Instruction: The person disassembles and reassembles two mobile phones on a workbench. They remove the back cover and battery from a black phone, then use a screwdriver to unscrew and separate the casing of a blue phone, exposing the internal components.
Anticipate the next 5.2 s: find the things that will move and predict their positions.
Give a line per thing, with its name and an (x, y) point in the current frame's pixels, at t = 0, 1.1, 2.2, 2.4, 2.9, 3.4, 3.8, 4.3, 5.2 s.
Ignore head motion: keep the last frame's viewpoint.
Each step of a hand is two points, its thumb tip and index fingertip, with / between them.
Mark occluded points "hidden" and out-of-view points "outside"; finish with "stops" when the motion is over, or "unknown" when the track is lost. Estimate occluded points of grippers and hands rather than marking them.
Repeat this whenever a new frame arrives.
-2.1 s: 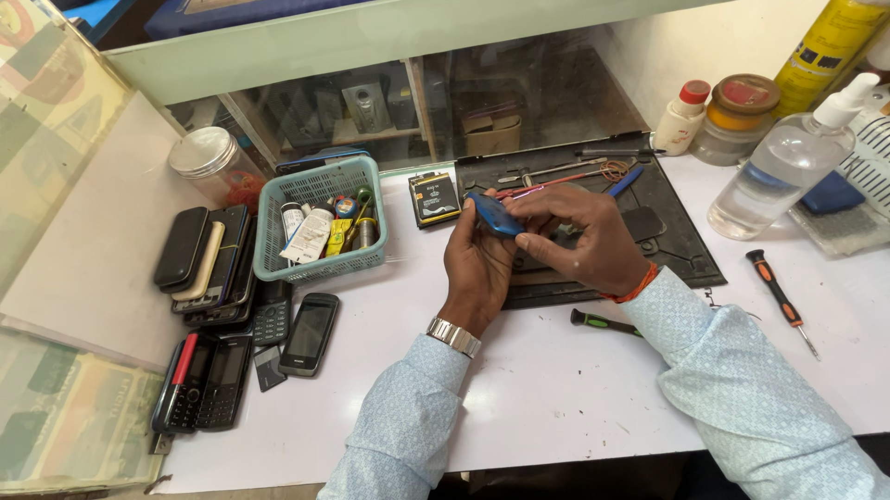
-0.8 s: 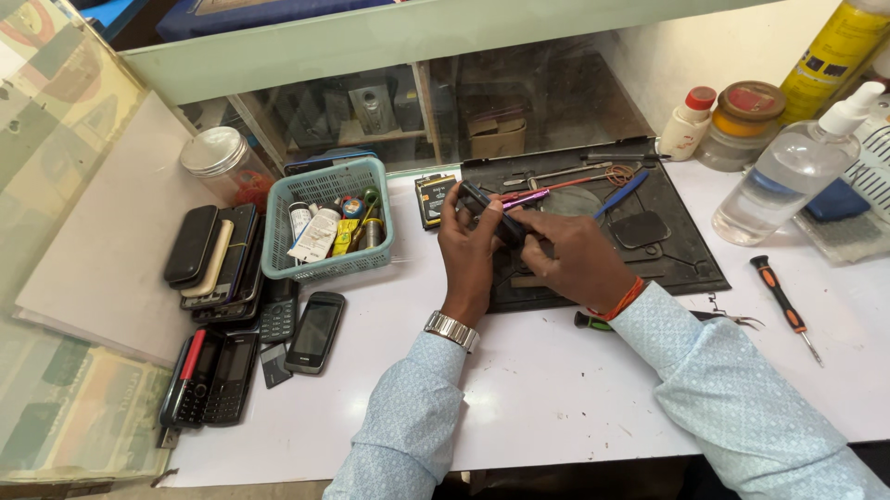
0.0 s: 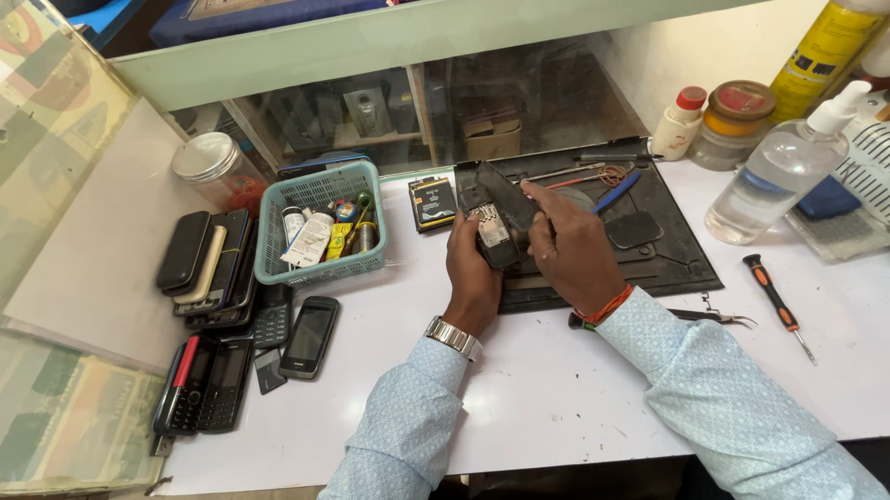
small dark keypad phone: (489, 226) (495, 231) (463, 220) (465, 222) (494, 227) (556, 257) (573, 269) (571, 277) (579, 328)
black phone back cover: (509, 197) (533, 203) (478, 193) (480, 196) (511, 200) (587, 225) (613, 241) (675, 279) (675, 279)
green and black screwdriver: (583, 322) (583, 322) (583, 322) (583, 322) (626, 344) (658, 223) (667, 217) (712, 224) (672, 259)
left hand: (474, 216)/(488, 193) (481, 220)/(489, 205) (446, 211)/(454, 194) (448, 212)/(456, 196) (479, 218)/(486, 203) (542, 239)/(554, 228) (561, 251)/(575, 236) (556, 256)/(569, 227) (574, 270)/(573, 274)
right hand: (541, 218)/(527, 188) (562, 208)/(561, 173) (593, 305)/(601, 282) (595, 303)/(604, 281) (609, 339)/(622, 324) (614, 221)/(609, 231) (615, 221)/(627, 239) (653, 239)/(660, 233) (597, 243)/(593, 255)

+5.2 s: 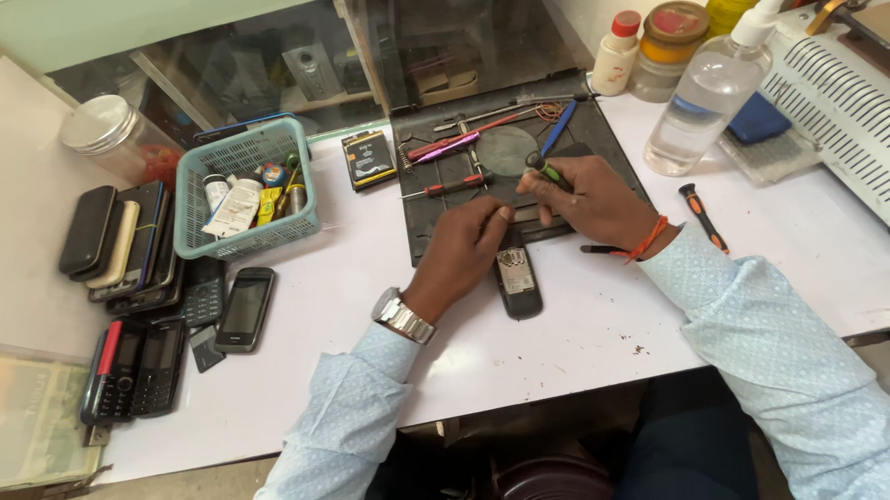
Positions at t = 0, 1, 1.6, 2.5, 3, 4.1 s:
green and black screwdriver: (559, 178) (543, 185) (550, 199) (522, 336) (540, 311) (550, 160)
left hand: (505, 214)/(507, 218) (506, 301)/(516, 237) (502, 302)/(509, 248) (497, 301)/(505, 246) (494, 300)/(505, 247) (485, 257)/(494, 237)
right hand: (527, 183)/(527, 197) (540, 183)/(525, 196) (539, 203)/(531, 204) (524, 347)/(508, 334) (534, 328)/(520, 316) (540, 178)/(545, 170)

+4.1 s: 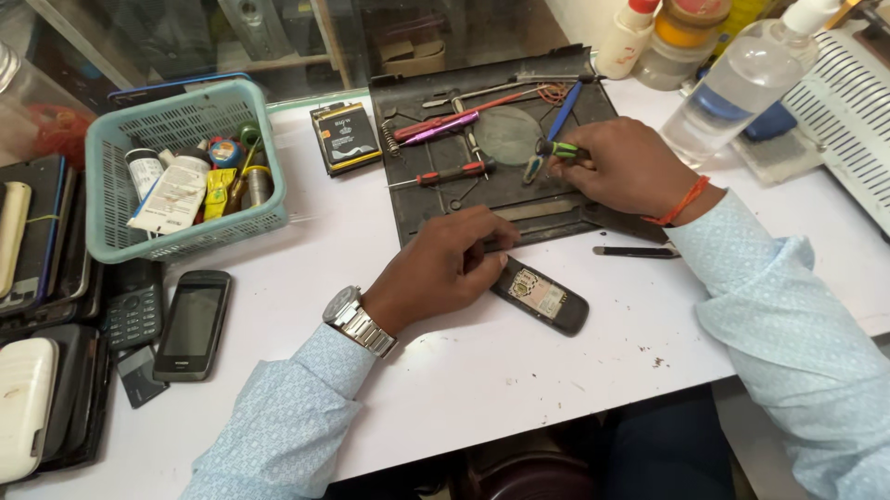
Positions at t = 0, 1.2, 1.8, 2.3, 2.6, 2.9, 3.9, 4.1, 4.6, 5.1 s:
green and black screwdriver: (567, 150) (561, 165) (560, 172) (561, 169) (561, 170) (553, 181) (556, 177) (567, 168) (584, 154) (571, 168)
left hand: (502, 264)/(512, 241) (492, 302)/(526, 241) (498, 307)/(534, 230) (498, 306)/(541, 214) (498, 306)/(539, 211) (498, 303)/(532, 206) (502, 305)/(525, 222) (515, 303)/(488, 261) (398, 170)/(400, 192) (522, 294)/(507, 231)
right hand: (555, 171)/(559, 160) (556, 155)/(548, 167) (556, 162)/(546, 175) (557, 161)/(547, 172) (558, 161)/(547, 172) (551, 176)/(540, 185) (555, 173)/(542, 181) (564, 157)/(550, 166) (584, 131)/(570, 138) (569, 166)/(558, 139)

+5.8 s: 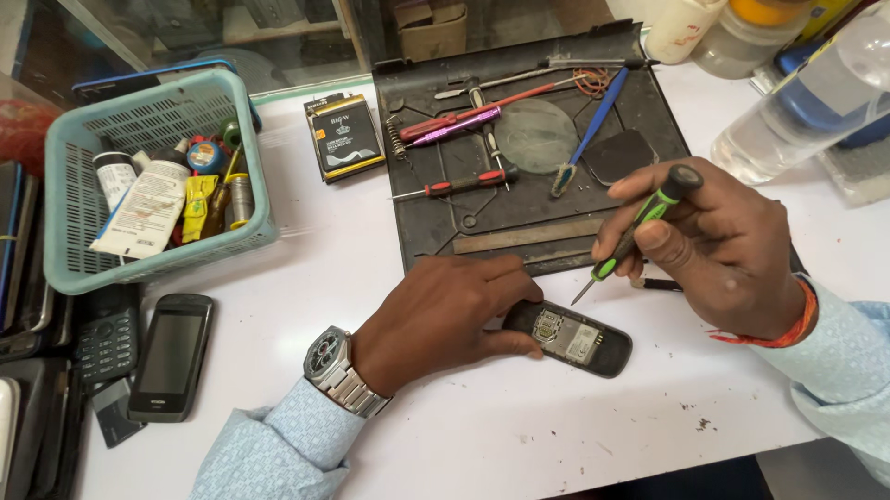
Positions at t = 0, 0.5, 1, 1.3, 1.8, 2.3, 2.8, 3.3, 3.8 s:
green and black screwdriver: (634, 235) (635, 244) (629, 261) (626, 263) (625, 268) (624, 270) (623, 274) (622, 275) (610, 276)
right hand: (650, 234)/(624, 193) (646, 248)/(623, 205) (637, 271)/(613, 227) (626, 271)/(607, 230) (619, 280)/(602, 243) (619, 287)/(604, 248) (616, 293)/(601, 252) (616, 296)/(604, 254) (606, 299)/(591, 275)

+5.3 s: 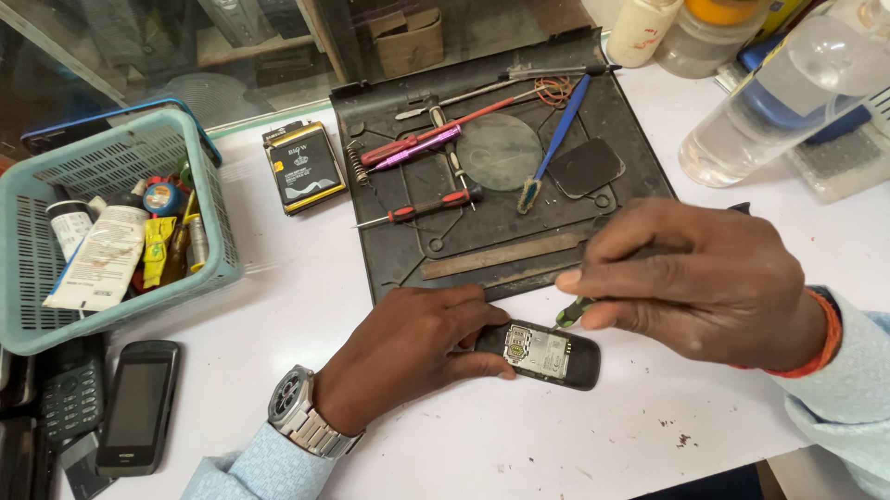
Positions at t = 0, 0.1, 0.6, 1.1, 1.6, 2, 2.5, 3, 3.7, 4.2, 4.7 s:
green and black screwdriver: (574, 308) (576, 305) (576, 304) (577, 307) (579, 309) (577, 308) (581, 312) (575, 302) (570, 308) (588, 333) (562, 354)
right hand: (587, 323)/(564, 272) (598, 314)/(581, 269) (591, 292)/(572, 267) (590, 316)/(565, 267) (595, 308)/(586, 276) (588, 307)/(580, 284) (594, 310)/(571, 261) (591, 310)/(568, 255) (572, 341)/(554, 274) (610, 320)/(598, 267) (573, 358)/(558, 321)

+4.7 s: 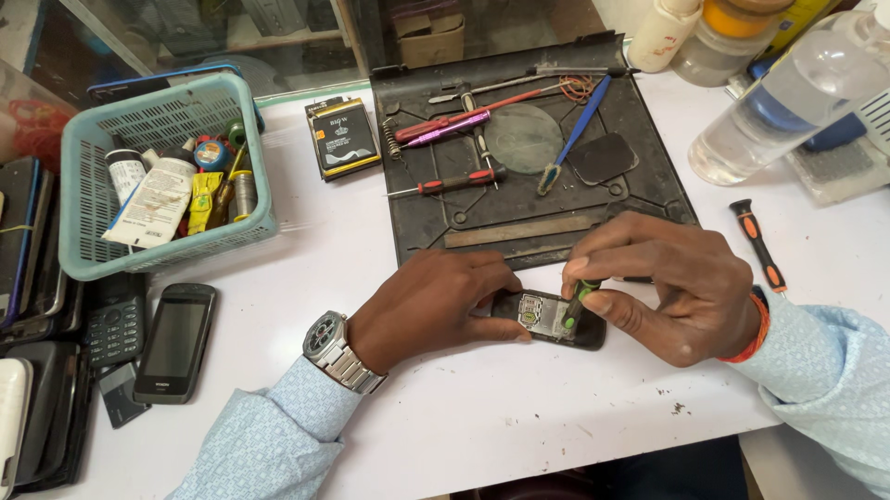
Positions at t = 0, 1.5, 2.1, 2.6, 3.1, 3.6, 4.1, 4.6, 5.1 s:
green and black screwdriver: (580, 299) (574, 323) (578, 315) (576, 313) (579, 314) stops
right hand: (590, 304)/(579, 269) (586, 344)/(579, 307) (587, 326)/(580, 295) (582, 332)/(569, 288) (597, 324)/(594, 296) (601, 307)/(595, 289) (605, 314)/(591, 299) (605, 320)/(586, 282) (609, 317)/(583, 282)

